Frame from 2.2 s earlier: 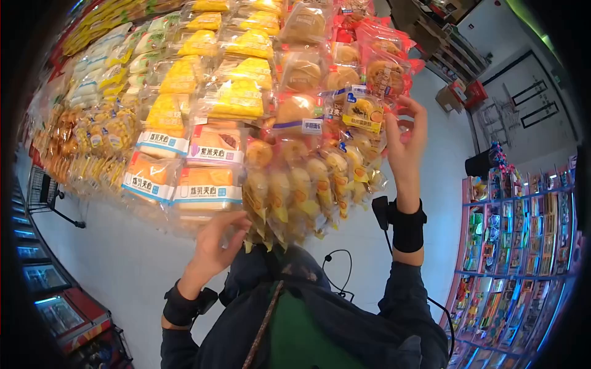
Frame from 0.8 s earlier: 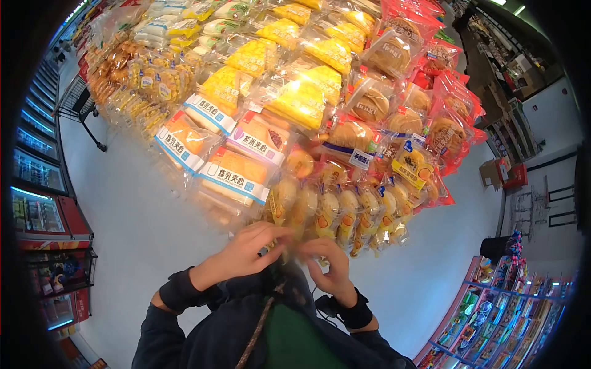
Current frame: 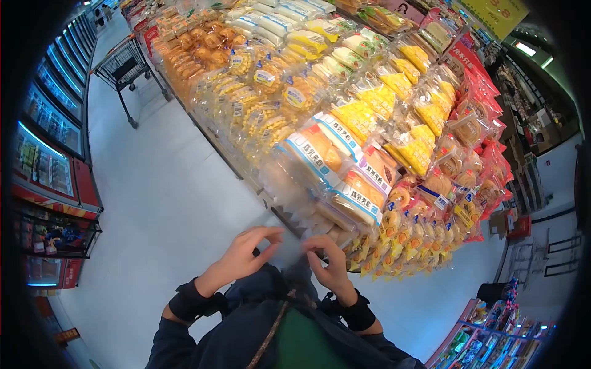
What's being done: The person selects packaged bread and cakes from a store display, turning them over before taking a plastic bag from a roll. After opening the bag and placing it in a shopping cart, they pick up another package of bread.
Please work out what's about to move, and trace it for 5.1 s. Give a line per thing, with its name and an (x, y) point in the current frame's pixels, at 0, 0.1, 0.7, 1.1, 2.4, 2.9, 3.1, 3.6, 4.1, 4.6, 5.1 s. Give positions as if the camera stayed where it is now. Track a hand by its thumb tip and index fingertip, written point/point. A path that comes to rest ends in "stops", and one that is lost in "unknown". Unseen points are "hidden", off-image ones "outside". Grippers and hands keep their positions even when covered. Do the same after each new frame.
left hand: (274, 248)/(281, 231) (251, 245)/(256, 228) (161, 206)/(158, 190) (139, 143)/(139, 128) (113, 85)/(116, 76) (132, 59)/(136, 52) (135, 52)/(139, 45) (132, 49)/(136, 41) stops
right hand: (309, 253)/(307, 244) (288, 251)/(285, 243) (191, 199)/(185, 193) (161, 128)/(157, 122) (130, 82)/(130, 79) (145, 57)/(145, 55) (144, 50)/(145, 48) outside outside outside outside

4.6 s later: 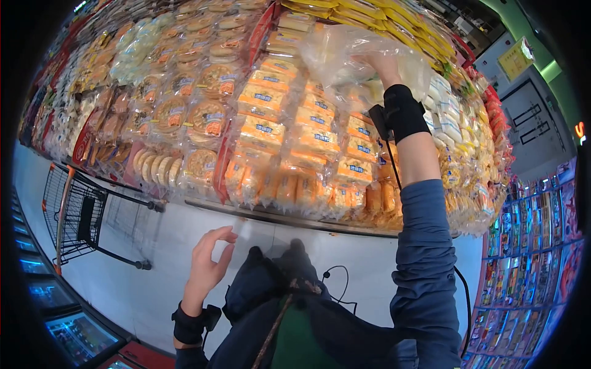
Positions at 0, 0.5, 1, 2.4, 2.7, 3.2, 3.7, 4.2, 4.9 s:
orange pastry packet with blue label: hidden (378, 85) (308, 218) (305, 224) (304, 224) (301, 227) (324, 114) stops
left hand: (230, 247)/(231, 227) (241, 248)/(241, 227) (293, 238)/(286, 195) (280, 239)/(281, 205) (280, 242)/(281, 208) (287, 240)/(297, 213) (312, 130)/(321, 100) (319, 122)/(323, 101) (316, 151)/(336, 119)
right hand: (361, 56)/(368, 52) (401, 86)/(391, 86) (335, 211)/(318, 203) (330, 232)/(324, 203) (328, 228)/(320, 205) (317, 234)/(316, 211) (347, 222)/(336, 208) (353, 223)/(343, 213) (348, 221)/(338, 213)

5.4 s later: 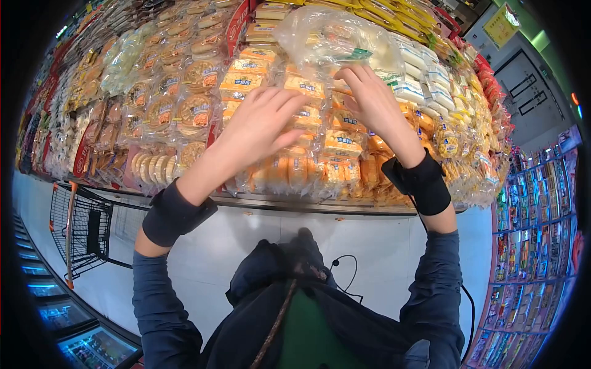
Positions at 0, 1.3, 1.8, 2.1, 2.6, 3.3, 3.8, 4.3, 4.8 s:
clear plastic bag with green print: (338, 42) (312, 38) (337, 44) stops
pale green roll cake packet: hidden hidden hidden hidden (329, 35) (342, 9) (323, 103) (281, 216) (282, 203)
left hand: (296, 133)/(308, 98) (252, 202)/(253, 178) (240, 211)/(240, 187) (233, 215)/(230, 194) (242, 217)/(240, 196) (247, 221)/(246, 200) (263, 208)/(255, 172) (295, 233)/(287, 194) (279, 215)/(277, 189)
right hand: (351, 94)/(344, 78) (326, 69)/(332, 61) (333, 45)/(326, 39) (330, 41)/(328, 38) (341, 20)/(345, 22) (377, 9)/(372, 9) (374, 71)/(359, 71) (318, 199)/(311, 198) (300, 226)/(301, 206)

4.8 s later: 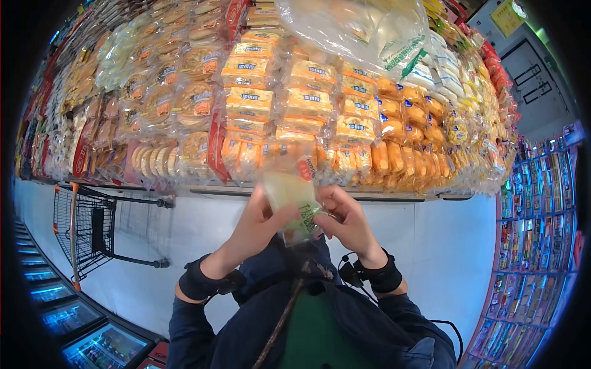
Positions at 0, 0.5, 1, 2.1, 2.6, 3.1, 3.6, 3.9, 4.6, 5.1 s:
pale green roll cake packet: (294, 196) (327, 201) (419, 217) (470, 189) (473, 169) (488, 172) (520, 134) (518, 102) (468, 57) (477, 65)
left hand: (291, 208)/(288, 180) (334, 216)/(327, 175) (418, 227)/(423, 196) (473, 187)/(469, 164) (477, 171)/(481, 158) (494, 173)/(494, 159) (519, 136)/(510, 125) (504, 131)/(499, 119) (483, 155)/(482, 139) (488, 144)/(487, 128)
right hand: (314, 220)/(314, 198) (346, 224)/(350, 195) (445, 221)/(445, 221) (487, 209)/(491, 187) (488, 172)/(488, 161) (504, 172)/(501, 158) (526, 133)/(519, 127) (519, 98)/(513, 95) (469, 54)/(466, 51) (476, 54)/(475, 47)

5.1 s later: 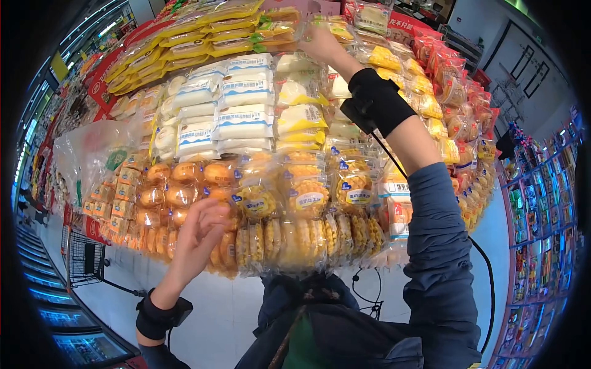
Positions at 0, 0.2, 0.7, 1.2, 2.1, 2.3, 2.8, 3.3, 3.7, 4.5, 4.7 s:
left hand: (220, 229)/(217, 200) (230, 171)/(228, 141) (290, 78)/(296, 55) (290, 69)/(303, 57) (303, 182)/(319, 147) (274, 219)/(288, 183) (183, 278)/(178, 250) (152, 296)/(139, 278) (136, 310)/(124, 296) (129, 292)/(118, 276) (126, 281)/(117, 263)
right hand: (300, 44)/(308, 34) (329, 42)/(333, 33) (402, 129)/(400, 108) (414, 153)/(410, 134) (371, 165)/(362, 151) (354, 177)/(342, 159) (291, 242)/(279, 225) (215, 298)/(205, 289) (196, 300)/(186, 293) (186, 278)/(179, 269) (189, 270)/(184, 260)

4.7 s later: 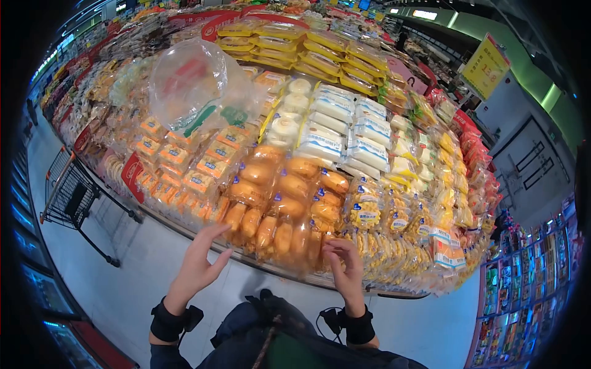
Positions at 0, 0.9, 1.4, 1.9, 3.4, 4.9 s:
clear plastic bag with green print: (199, 87) (199, 87) (199, 87) (199, 87) (207, 82) (288, 108)
left hand: (229, 254)/(227, 229) (150, 212)/(153, 191) (134, 213)/(134, 193) (131, 215)/(130, 195) (124, 228)/(125, 211) (200, 218)/(189, 181)
right hand: (331, 254)/(332, 243) (214, 209)/(209, 198) (200, 78)/(201, 75) (233, 109)/(237, 106) (203, 88)/(206, 72) (289, 83)/(291, 64)

